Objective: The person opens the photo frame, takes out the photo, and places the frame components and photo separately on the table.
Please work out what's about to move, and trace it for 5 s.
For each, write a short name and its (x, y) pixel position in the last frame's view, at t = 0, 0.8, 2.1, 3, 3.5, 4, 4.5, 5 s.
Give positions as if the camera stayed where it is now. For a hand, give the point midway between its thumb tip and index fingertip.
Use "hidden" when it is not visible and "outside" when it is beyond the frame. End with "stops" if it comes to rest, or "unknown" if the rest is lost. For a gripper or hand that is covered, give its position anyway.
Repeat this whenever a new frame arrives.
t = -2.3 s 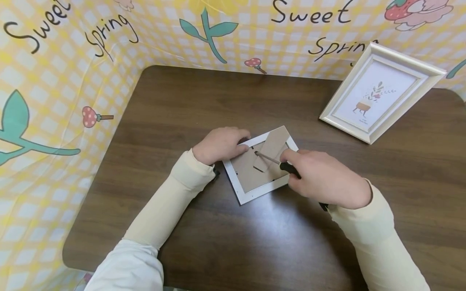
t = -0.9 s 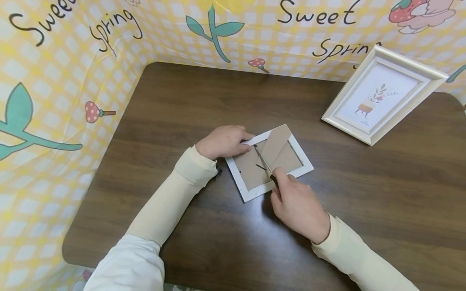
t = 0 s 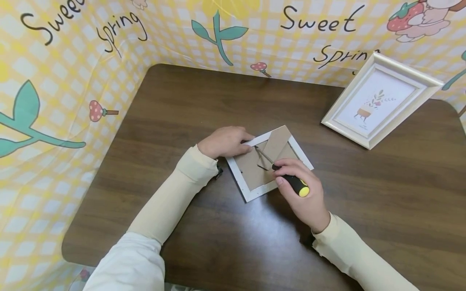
gray-blue photo frame: (268, 163) (267, 163) (266, 158) (265, 156) (266, 157) (254, 153) (254, 149) (257, 134)
black and yellow screwdriver: (282, 171) (278, 139) (350, 119) (337, 144) (336, 144) (339, 148) stops
flower photo with cardboard backing: (268, 162) (266, 163) (266, 158) (265, 155) (266, 156) (254, 152) (254, 149) (257, 133)
left hand: (244, 147) (242, 149) (244, 140) (235, 132) (238, 127) (237, 121) (229, 120) (232, 110)
right hand: (266, 177) (260, 140) (332, 105) (312, 133) (312, 133) (278, 144) (269, 150) (271, 138)

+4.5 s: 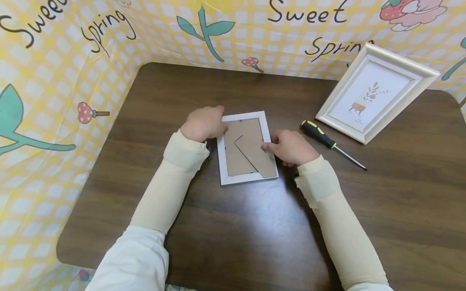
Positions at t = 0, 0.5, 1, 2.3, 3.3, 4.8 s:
gray-blue photo frame: (246, 147) (249, 132) (258, 122) (271, 85) (260, 94) (238, 120)
flower photo with cardboard backing: (246, 147) (250, 131) (258, 122) hidden (255, 97) (233, 121)
left hand: (220, 118) (224, 107) (231, 97) (265, 88) (223, 68) (211, 112)
right hand: (261, 148) (263, 136) (266, 121) (255, 108) (274, 99) (246, 130)

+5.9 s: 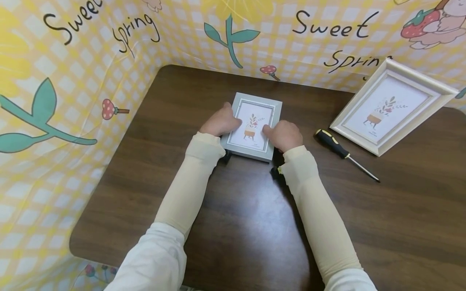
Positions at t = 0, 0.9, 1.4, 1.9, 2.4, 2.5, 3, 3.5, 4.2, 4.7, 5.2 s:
gray-blue photo frame: (253, 126) (255, 125) (254, 116) (239, 110) (203, 110) (199, 111) (191, 113) stops
left hand: (225, 112) (227, 107) (229, 101) (214, 95) (179, 98) (175, 100) (167, 103) (167, 102) (166, 100) (184, 106) (227, 115)
right hand: (261, 135) (262, 132) (264, 121) (252, 115) (213, 115) (208, 116) (202, 112) (201, 112) (204, 107) (251, 128) (265, 118)

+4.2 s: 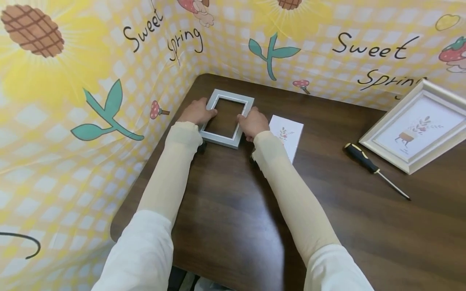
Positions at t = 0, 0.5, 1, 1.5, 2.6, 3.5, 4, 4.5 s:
cream photo frame: (419, 127) (419, 127) (419, 127) (419, 127) (419, 127) (422, 124) (419, 109) (379, 97)
black and yellow screwdriver: (375, 169) (375, 169) (375, 169) (375, 169) hidden (465, 148) (441, 128) (410, 123)
flower photo with cardboard backing: (285, 137) (284, 138) (284, 138) (280, 134) (277, 127) stops
left hand: (204, 105) (222, 111) (260, 121) (262, 118) (286, 108) (370, 120) (371, 124) (364, 133)
right hand: (239, 113) (283, 135) (296, 127) (291, 124) unknown

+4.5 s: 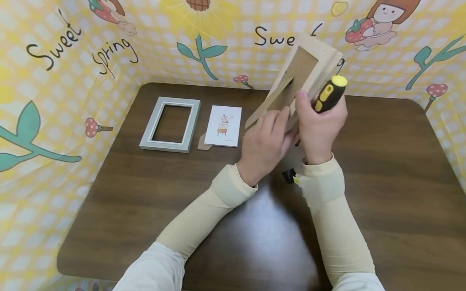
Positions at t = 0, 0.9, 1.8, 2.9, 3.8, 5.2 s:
cream photo frame: (295, 85) (269, 124) (276, 146) (272, 151) stops
black and yellow screwdriver: (320, 105) (306, 123) (304, 132) (336, 134) (330, 133) (330, 133)
left hand: (285, 120) (237, 108) (248, 128) (244, 135) (246, 131) (259, 144)
right hand: (300, 93) (290, 113) (288, 138) (325, 136) (287, 140) (281, 161)

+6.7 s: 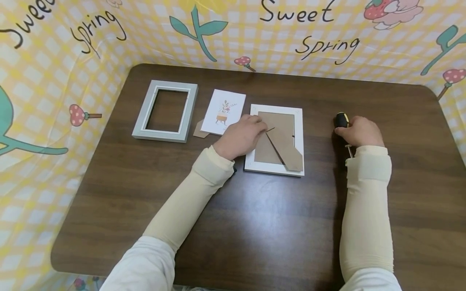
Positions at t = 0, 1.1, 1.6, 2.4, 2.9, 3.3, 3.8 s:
black and yellow screwdriver: (345, 133) (303, 113) (301, 118) (300, 122) (287, 110) (284, 108) (272, 111)
right hand: (334, 131) (312, 102) (309, 106) (305, 115) (282, 98) (281, 95) (265, 99)

